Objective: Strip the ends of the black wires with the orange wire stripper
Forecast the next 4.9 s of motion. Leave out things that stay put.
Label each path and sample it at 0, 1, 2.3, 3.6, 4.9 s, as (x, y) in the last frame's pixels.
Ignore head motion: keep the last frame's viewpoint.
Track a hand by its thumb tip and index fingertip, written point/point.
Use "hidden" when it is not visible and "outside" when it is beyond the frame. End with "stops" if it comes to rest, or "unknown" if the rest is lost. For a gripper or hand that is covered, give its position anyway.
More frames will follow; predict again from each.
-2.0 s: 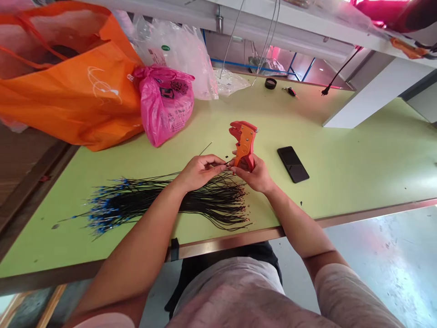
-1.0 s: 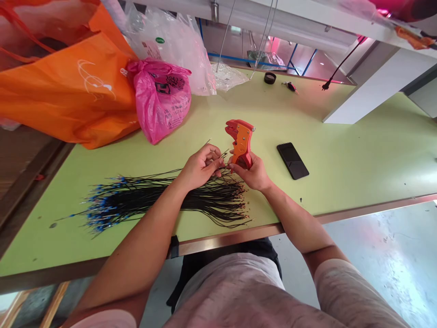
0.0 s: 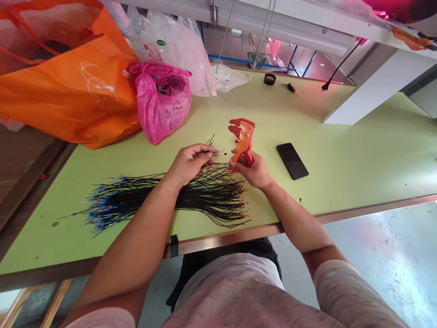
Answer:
orange wire stripper: (244, 141) (244, 141) (231, 154) (230, 156) (257, 134)
small bunch of thin black wires: (210, 151) (211, 154) (203, 146) (200, 147) (204, 157)
left hand: (217, 156)/(216, 154) (219, 158)/(220, 154) (211, 148)/(207, 150) (208, 150)/(205, 154) (206, 153)/(205, 153)
right hand: (230, 164)/(234, 153) (230, 163)/(235, 153) (227, 175)/(226, 170) (224, 175)/(229, 174) (249, 149)/(245, 143)

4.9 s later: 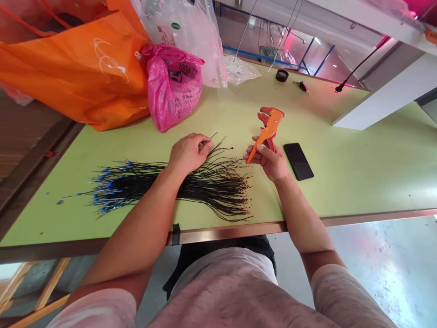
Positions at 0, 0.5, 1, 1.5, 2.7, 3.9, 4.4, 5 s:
orange wire stripper: (268, 131) (265, 132) (254, 138) (245, 147) (242, 151) (242, 151) (243, 151) (239, 153)
small bunch of thin black wires: (210, 149) (212, 150) (213, 144) stops
right hand: (259, 146)/(254, 140) (254, 149)/(251, 142) (246, 155)/(244, 150) (241, 164)/(238, 161) (241, 172)/(236, 167) (241, 172)/(236, 165) (243, 172)/(236, 165) (239, 175)/(234, 170)

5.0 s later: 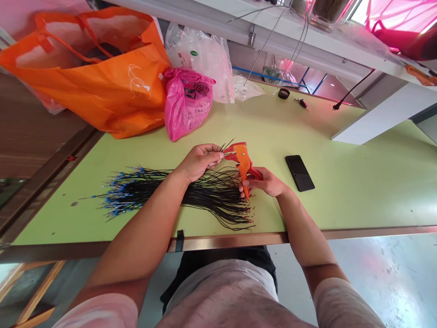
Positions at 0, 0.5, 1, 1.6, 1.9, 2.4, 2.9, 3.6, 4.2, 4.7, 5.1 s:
orange wire stripper: (244, 163) (244, 161) (246, 159) (264, 147) (254, 154) (263, 148) (259, 149) (254, 156) (253, 158) (247, 160) (246, 162)
left hand: (226, 158)/(221, 156) (226, 153)/(222, 154) (227, 152)/(218, 153) (232, 153)/(231, 155) (232, 150)/(230, 152) (227, 159)/(226, 158) (227, 158)/(224, 156) (227, 156)/(224, 155) (229, 153)/(226, 153) (230, 151)/(225, 151) (226, 151)/(222, 153)
right hand: (243, 184)/(239, 179) (238, 179)/(241, 179) (237, 175)/(248, 179) (256, 163)/(253, 158) (249, 174)/(246, 167) (254, 164)/(253, 160) (249, 167)/(250, 161) (247, 172)/(247, 169) (249, 175)/(247, 172) (245, 181)/(241, 174) (243, 182)/(238, 176)

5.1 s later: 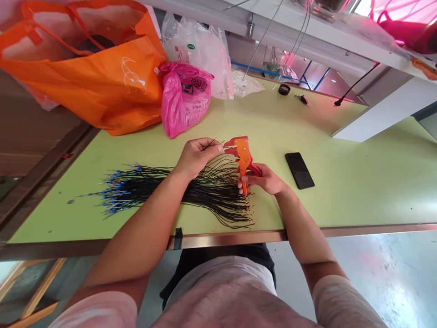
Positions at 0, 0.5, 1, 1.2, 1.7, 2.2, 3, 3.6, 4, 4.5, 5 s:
orange wire stripper: (244, 159) (244, 158) (248, 155) (249, 153) (257, 149) (248, 156) (244, 159) (246, 159) (245, 160) (246, 157) (252, 151)
right hand: (241, 180)/(237, 174) (238, 175)/(238, 175) (236, 170)/(247, 176) (240, 172)/(242, 170) (249, 169)/(246, 163) (244, 175)/(243, 170) (240, 178)/(238, 175) (241, 177)/(241, 176) (240, 176)/(242, 177) (237, 173)/(248, 177) (250, 167)/(242, 166)

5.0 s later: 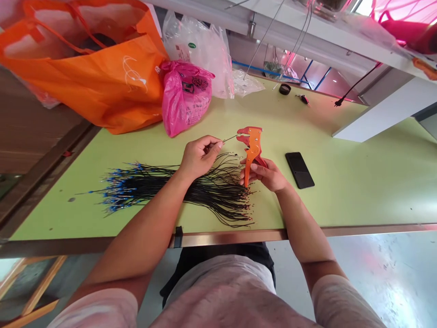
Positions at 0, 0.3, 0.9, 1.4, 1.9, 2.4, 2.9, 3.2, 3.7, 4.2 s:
orange wire stripper: (253, 150) (259, 147) (269, 142) (267, 142) (261, 143) (260, 145) (254, 150) (248, 154) (247, 156) (245, 158)
left hand: (223, 144)/(223, 147) (222, 148)/(222, 151) (213, 152)/(212, 153) (214, 150)/(214, 151) (207, 152)/(211, 150) (210, 145)/(211, 143) (221, 150)/(225, 149) (224, 150)/(224, 150) (224, 146)/(223, 148) (224, 148)/(223, 152)
right hand: (251, 166)/(243, 165) (257, 161)/(247, 159) (262, 153)/(255, 150) (258, 157)/(253, 152) (254, 157)/(249, 153) (253, 160)/(247, 156) (247, 165)/(243, 161) (244, 170)/(240, 165) (244, 174)/(239, 170) (244, 178)/(239, 173)

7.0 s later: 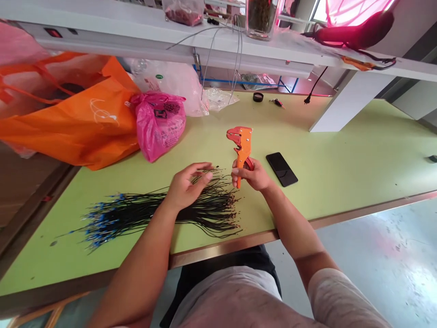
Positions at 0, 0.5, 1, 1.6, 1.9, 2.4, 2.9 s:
orange wire stripper: (243, 151) (248, 145) (248, 148) (247, 150) (244, 149) (232, 154) (225, 149)
small bunch of thin black wires: (208, 172) (203, 172) (201, 164) (201, 162) (201, 161) (204, 157) (203, 158)
left hand: (213, 172)/(212, 164) (204, 173)/(203, 171) (200, 165)/(200, 166) unknown
right hand: (234, 171)/(235, 169) (238, 162)/(235, 156) (238, 161)/(238, 157) (238, 163)/(239, 159) (235, 164)/(236, 159) (222, 172)/(224, 166) (214, 165)/(217, 159)

